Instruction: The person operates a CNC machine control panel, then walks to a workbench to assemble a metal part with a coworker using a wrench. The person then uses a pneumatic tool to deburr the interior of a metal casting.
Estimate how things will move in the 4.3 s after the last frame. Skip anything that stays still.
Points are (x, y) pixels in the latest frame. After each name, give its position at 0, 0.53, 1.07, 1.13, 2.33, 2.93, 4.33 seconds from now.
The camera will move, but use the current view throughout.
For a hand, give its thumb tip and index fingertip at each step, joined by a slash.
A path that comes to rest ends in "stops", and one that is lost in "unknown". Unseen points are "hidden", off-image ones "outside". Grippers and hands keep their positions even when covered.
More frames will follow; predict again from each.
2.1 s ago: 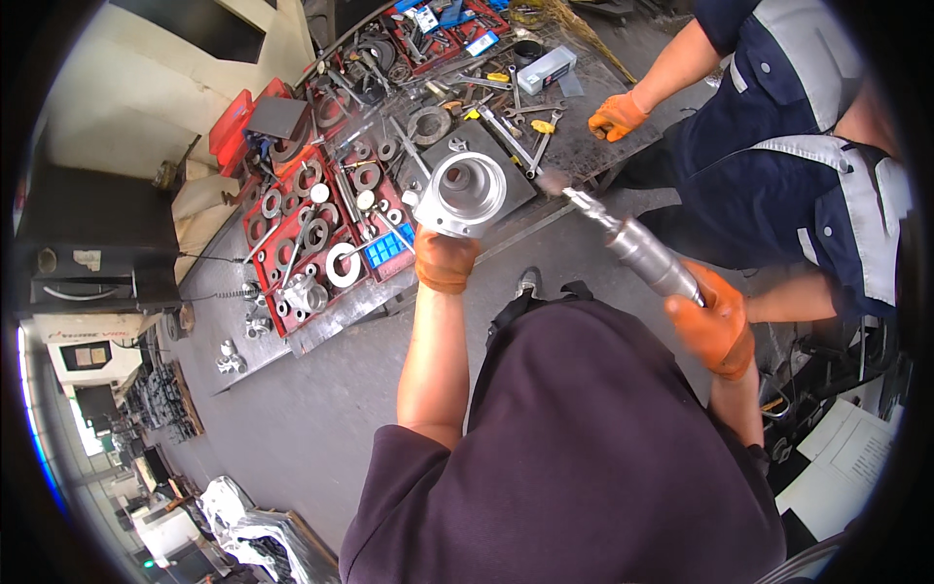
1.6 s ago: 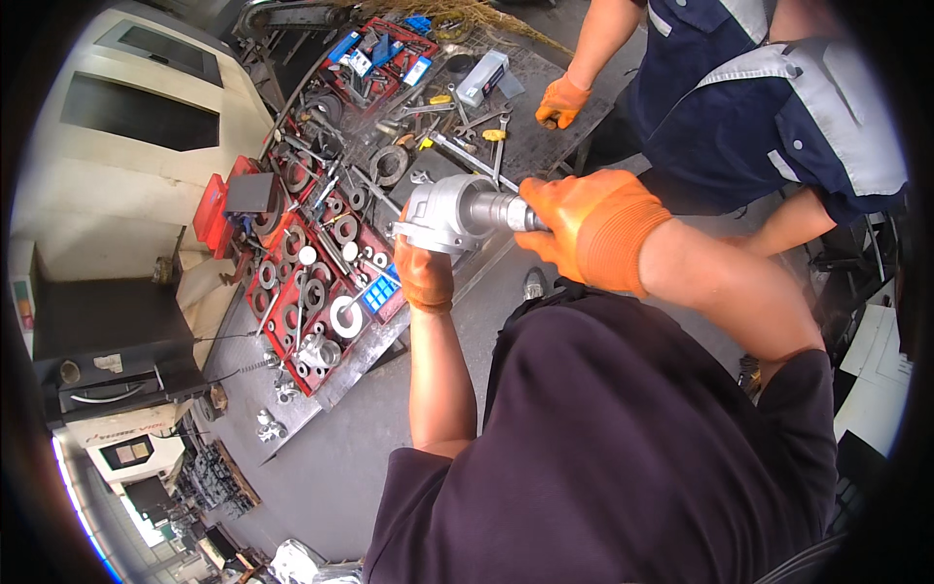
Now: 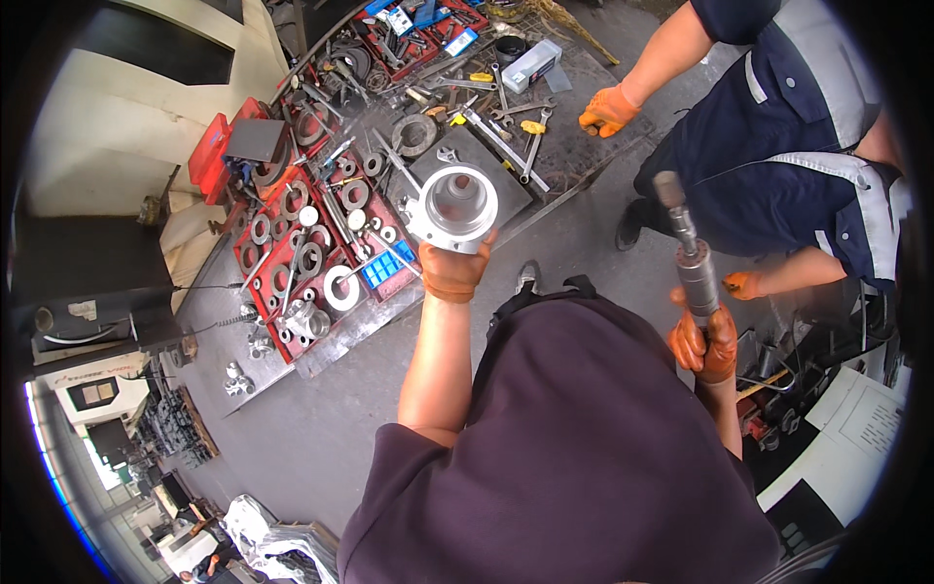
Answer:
silver metal housing casting: (454, 209) (501, 222) (457, 366) (450, 375) (329, 483) (267, 425) (272, 370)
silver pneumatic die grinder: (695, 270) (677, 252) (584, 307) (572, 310) (327, 405) (268, 392) (260, 426)
left hand: (458, 220)/(464, 197) (477, 223)/(481, 195) (440, 384)/(440, 374) (440, 394)/(437, 386) (335, 492)/(338, 486) (266, 430)/(273, 429) (283, 395)/(286, 389)
right hand: (718, 309)/(677, 298) (669, 295)/(646, 277) (585, 333)/(583, 331) (574, 336)/(573, 334) (329, 417)/(339, 416) (272, 406)/(276, 406) (255, 433)/(261, 435)

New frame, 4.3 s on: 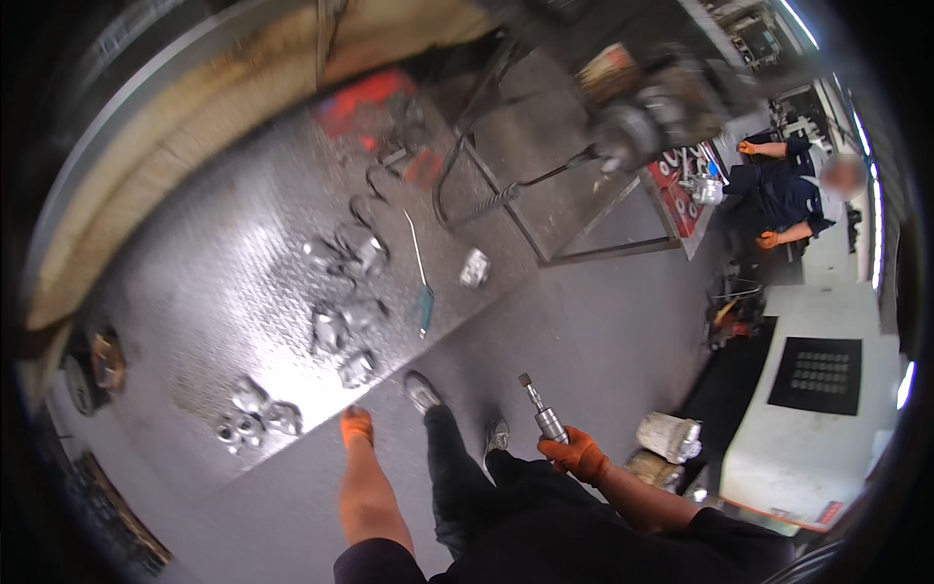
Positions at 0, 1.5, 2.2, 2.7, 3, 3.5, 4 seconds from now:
silver pneumatic die grinder: (549, 422) (322, 411) (262, 429) (237, 360) (237, 393) outside outside
black coiled air hose: (365, 209) (365, 209) (346, 256) (356, 223) (495, 237) (625, 375) (636, 403)
left hand: (360, 409)/(356, 399) (337, 413)/(340, 412) (263, 425)/(288, 435) (252, 352)/(258, 345) (246, 378)/(257, 354) outside unknown
right hand: (543, 443)/(547, 442) (424, 392)/(420, 372) (310, 334)/(309, 329) (335, 324)/(323, 283) (479, 431)/(466, 422) (620, 572)/(634, 530) (644, 580)/(657, 553)

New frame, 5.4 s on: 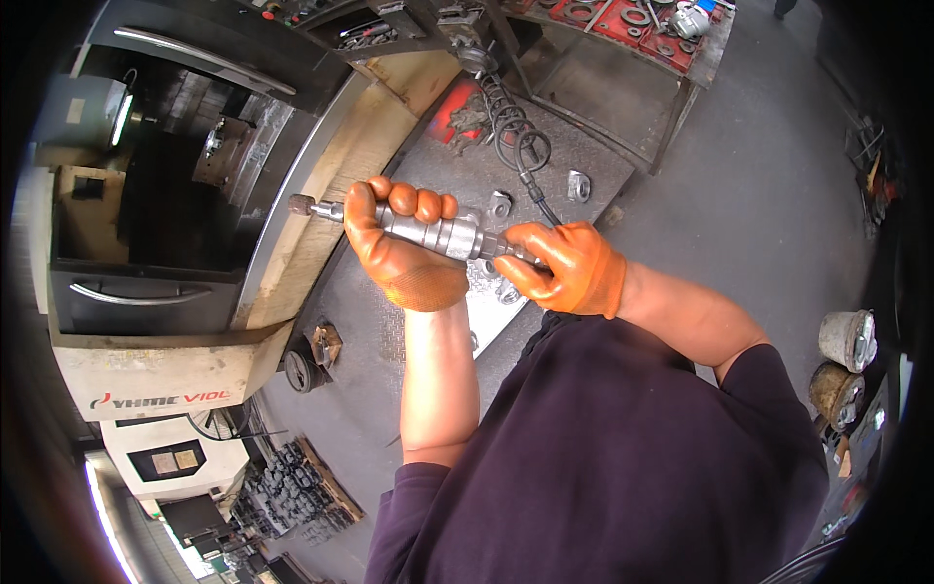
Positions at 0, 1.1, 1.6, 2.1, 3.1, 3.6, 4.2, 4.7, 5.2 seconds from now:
silver pneumatic die grinder: (420, 231) (393, 217) (377, 207) (379, 170) (445, 196) (449, 187) (433, 194) (427, 203) (428, 205)
black coiled air hose: (521, 146) (483, 150) (478, 137) (479, 150) (483, 137) (489, 144) (499, 149) (506, 153) (500, 158)
left hand: (348, 189)/(383, 194) (336, 201)/(367, 197) (308, 198)/(343, 187) (350, 176)/(345, 139) (453, 174)/(457, 143) (461, 166)/(451, 138) (432, 161)/(420, 146) (430, 174)/(433, 153) (439, 186)/(434, 155)
right hand: (516, 265)/(504, 257) (475, 237)/(469, 206) (473, 221)/(468, 197) (492, 190)/(490, 210) (483, 246)/(489, 247) (471, 238)/(477, 233) (468, 222)/(478, 190) (460, 243)/(471, 237) (470, 258)/(492, 259)

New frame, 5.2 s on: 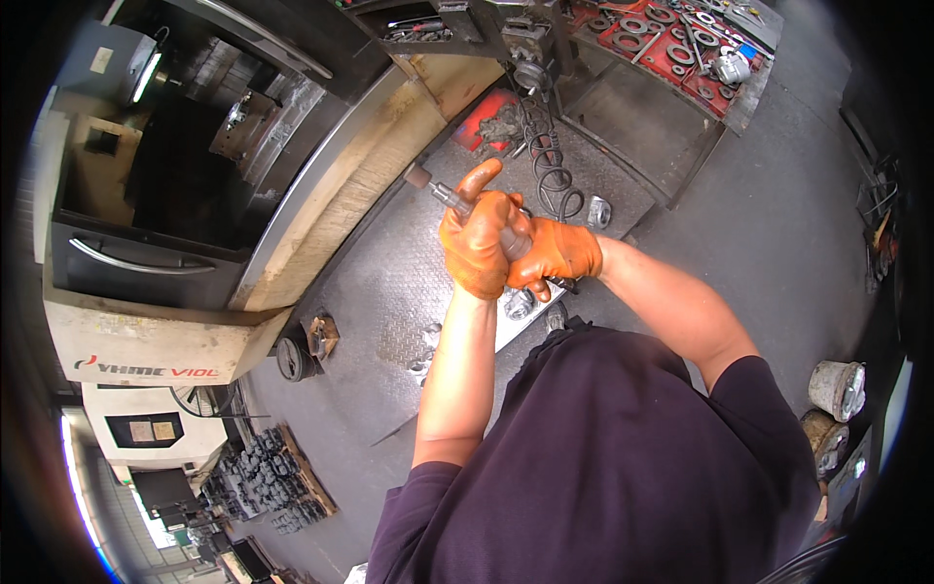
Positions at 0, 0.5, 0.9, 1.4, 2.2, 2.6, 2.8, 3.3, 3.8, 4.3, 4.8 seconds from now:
silver pneumatic die grinder: (482, 218) (487, 211) (506, 223) (488, 216) (452, 230) (411, 221) (385, 205) (403, 182) (411, 173) (460, 172) (463, 166)
black coiled air hose: (555, 181) (550, 176) (551, 185) (542, 187) (490, 166) (456, 160) (457, 166) (477, 156) (491, 148) (478, 125) (494, 133)
left hand: (501, 201)/(495, 168) (504, 189)/(496, 162) (526, 201)/(525, 176) (500, 193)/(494, 179) (430, 205)/(439, 194) (379, 201)/(394, 190) (351, 195)/(369, 167) (372, 157)/(391, 156) (376, 151)/(402, 145) (458, 142)/(480, 150) (480, 146)/(492, 161)
right hand: (515, 277)/(536, 280) (504, 252)/(504, 227) (520, 278)/(526, 280) (514, 252)/(523, 221) (492, 265)/(492, 259) (465, 232)/(467, 220) (466, 226)/(464, 223) (482, 206)/(486, 202) (488, 206)/(485, 217) (470, 213)/(477, 231) (479, 216)/(494, 203)

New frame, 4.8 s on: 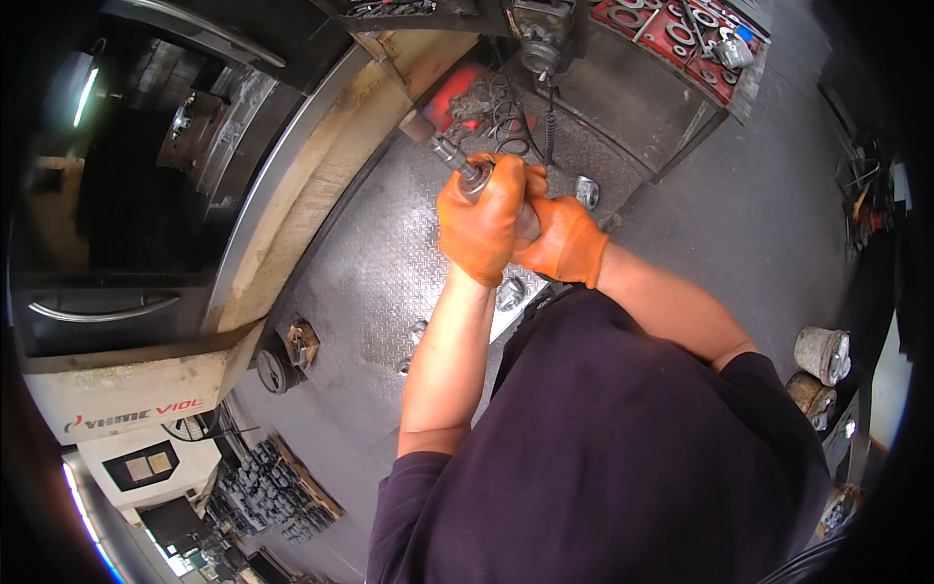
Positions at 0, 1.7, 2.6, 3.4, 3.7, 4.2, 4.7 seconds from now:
silver pneumatic die grinder: (482, 182) (479, 206) (392, 212) (451, 222) (484, 213) (465, 207) (466, 186)
black coiled air hose: (512, 134) (514, 148) (531, 156) (535, 159) (531, 141) (538, 153) (517, 137)
left hand: (516, 165)/(526, 182) (473, 172)/(494, 181) (344, 183)/(366, 193) (412, 190)/(442, 193) (469, 180)/(494, 188) (489, 205)/(504, 202) (506, 168)/(510, 157)
right hand: (501, 241)/(514, 221) (521, 247)/(511, 256) (533, 237)/(512, 234) (514, 237)/(498, 266) (512, 251)/(503, 274) (484, 263)/(494, 267) (488, 215)/(499, 200)

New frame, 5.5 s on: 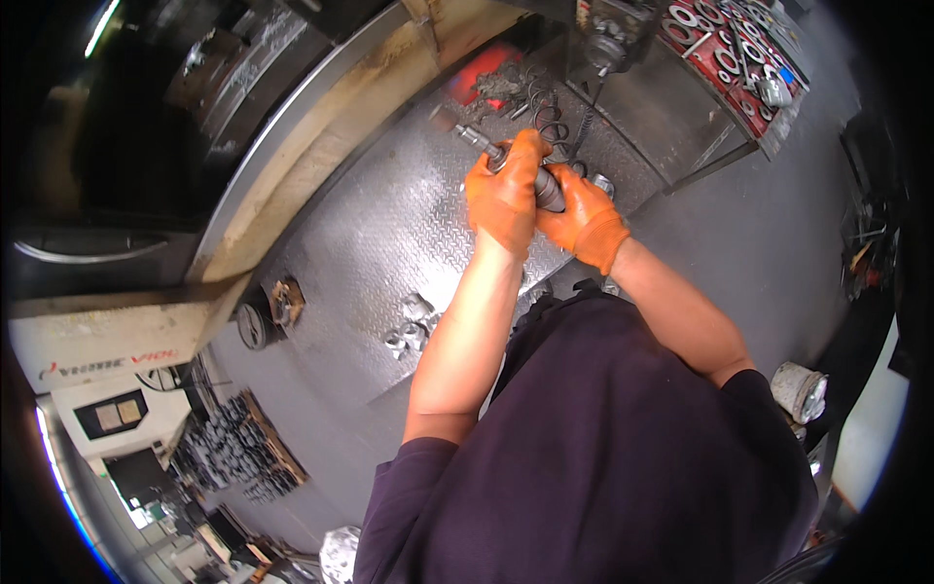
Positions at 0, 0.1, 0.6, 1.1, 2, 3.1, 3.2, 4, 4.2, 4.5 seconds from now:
silver metal housing casting: (506, 281) (506, 281) (506, 281) (506, 281) (508, 284) (454, 277) (459, 277) (468, 270) (473, 272) (478, 267)
silver pneumatic die grinder: (521, 171) (518, 175) (495, 217) (499, 220) (558, 252) (505, 270) stops
black coiled air hose: (552, 126) (539, 124) (503, 146) (503, 157) (566, 182) (532, 232) (530, 233) (538, 239) (533, 231) (517, 222)
left hand: (531, 141)/(542, 152) (524, 148)/(540, 158) (506, 210)/(514, 207) (476, 218)/(500, 202) (503, 294)/(489, 282) (450, 281)/(446, 272) (455, 279)/(451, 270) (466, 278)/(465, 268) stops
right hand: (529, 206)/(540, 176) (526, 210)/(541, 181) (507, 262)/(515, 264) (506, 244)/(507, 246) (578, 258)/(563, 241) (523, 275)/(513, 266) (521, 275)/(510, 267) (513, 271)/(503, 266) (519, 276)/(513, 273) (517, 267)/(508, 258)

